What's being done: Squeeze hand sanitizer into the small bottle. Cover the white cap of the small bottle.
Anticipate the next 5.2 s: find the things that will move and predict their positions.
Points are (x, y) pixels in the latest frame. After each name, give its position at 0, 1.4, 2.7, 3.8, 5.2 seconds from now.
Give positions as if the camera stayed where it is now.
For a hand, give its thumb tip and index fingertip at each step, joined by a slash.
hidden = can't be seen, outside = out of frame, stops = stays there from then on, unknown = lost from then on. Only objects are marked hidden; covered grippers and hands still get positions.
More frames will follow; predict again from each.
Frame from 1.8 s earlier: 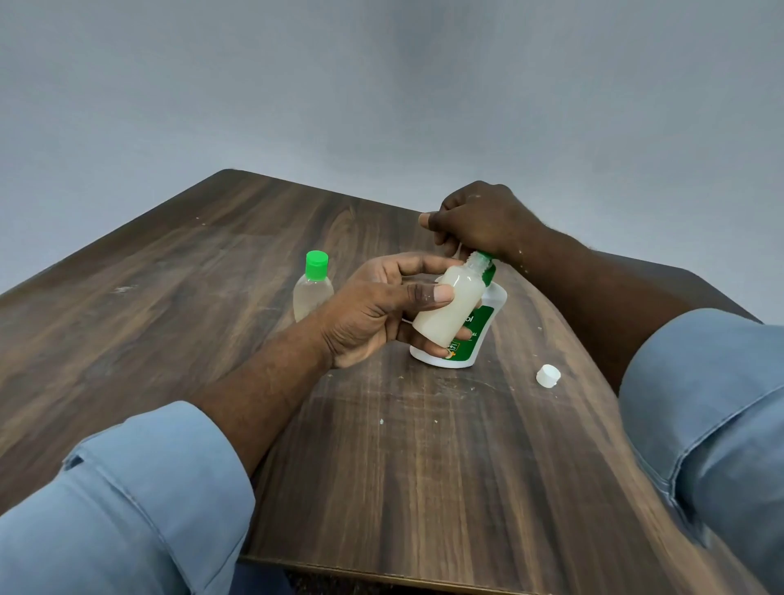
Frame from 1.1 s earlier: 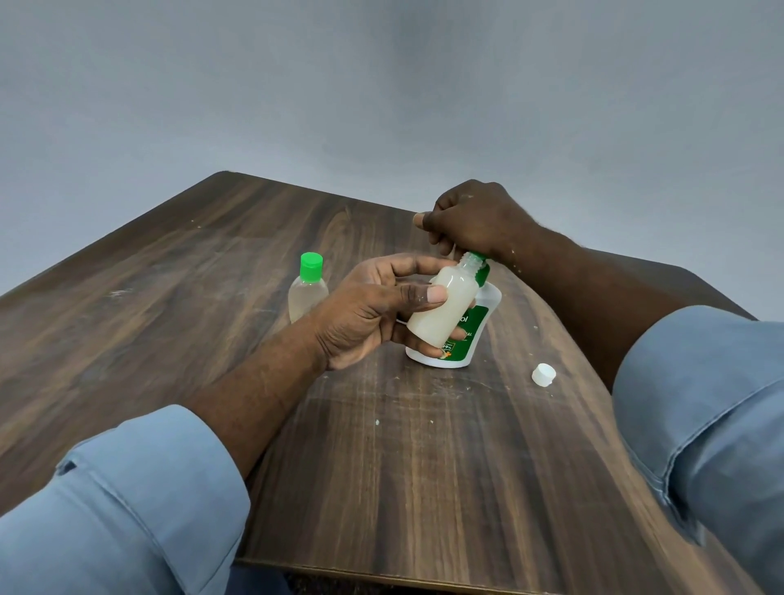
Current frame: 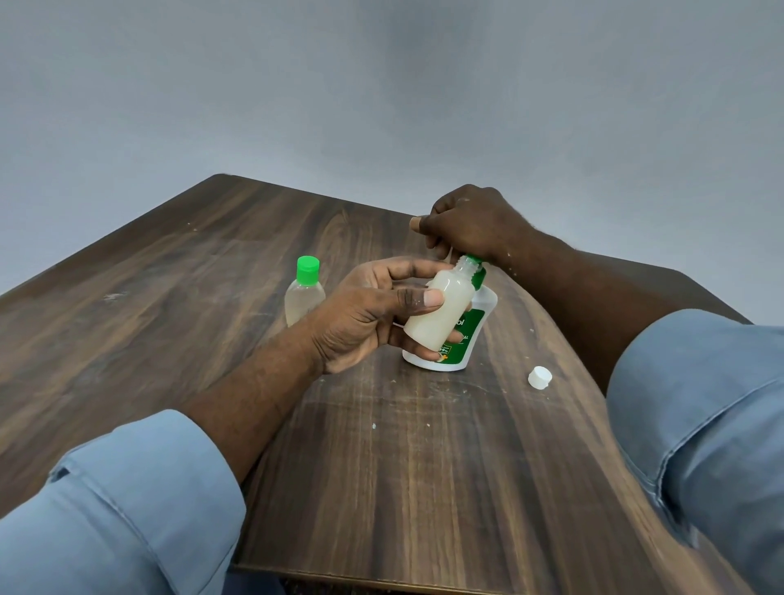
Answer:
small clear cylindrical bottle: (440, 305) (448, 316) (483, 399) (486, 403) (489, 404)
small white cap: (539, 377) (539, 377) (535, 386) (503, 366) (507, 369)
left hand: (435, 301)/(454, 279) (439, 323)/(461, 287) (476, 414)/(488, 370) (492, 421)/(495, 380) (500, 422)/(505, 385)
right hand: (412, 217)/(430, 243) (509, 231)/(524, 257) (529, 383)/(543, 386) (500, 374)/(496, 352) (502, 378)/(478, 337)

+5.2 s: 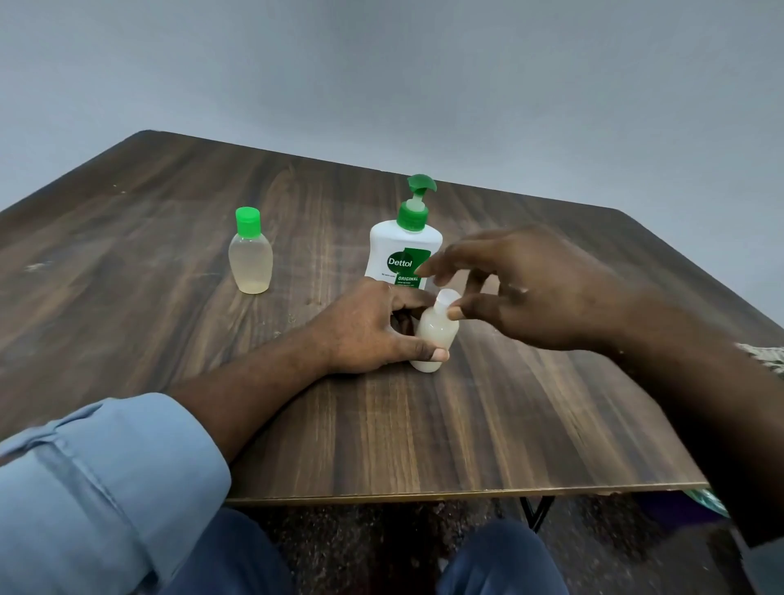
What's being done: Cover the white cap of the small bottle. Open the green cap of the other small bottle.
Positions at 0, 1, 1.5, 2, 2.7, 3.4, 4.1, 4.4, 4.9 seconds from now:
small clear cylindrical bottle: (435, 335) (435, 336) (437, 338) (433, 345) (177, 288) (181, 259) stops
small white cap: (447, 299) (447, 302) (450, 301) (450, 299) (169, 247) (174, 219) stops
small oval bottle with green cap: (250, 254) (250, 254) (250, 254) (250, 254) (250, 254) (312, 306) (359, 335) (358, 334) (358, 344)
left hand: (447, 352)/(449, 317) (448, 350)/(453, 319) (447, 353)/(451, 326) (451, 354)/(449, 334) (201, 295)/(177, 270) (265, 333)/(263, 288) (370, 353)/(360, 341) (368, 353)/(358, 347) (379, 360)/(363, 331)
right hand: (445, 310)/(422, 274) (442, 314)/(427, 281) (431, 308)/(445, 293) (433, 303)/(454, 289) (241, 274)/(276, 247) (296, 322)/(309, 284) (337, 307)/(379, 301) (337, 306)/(372, 299) (347, 322)/(363, 303)

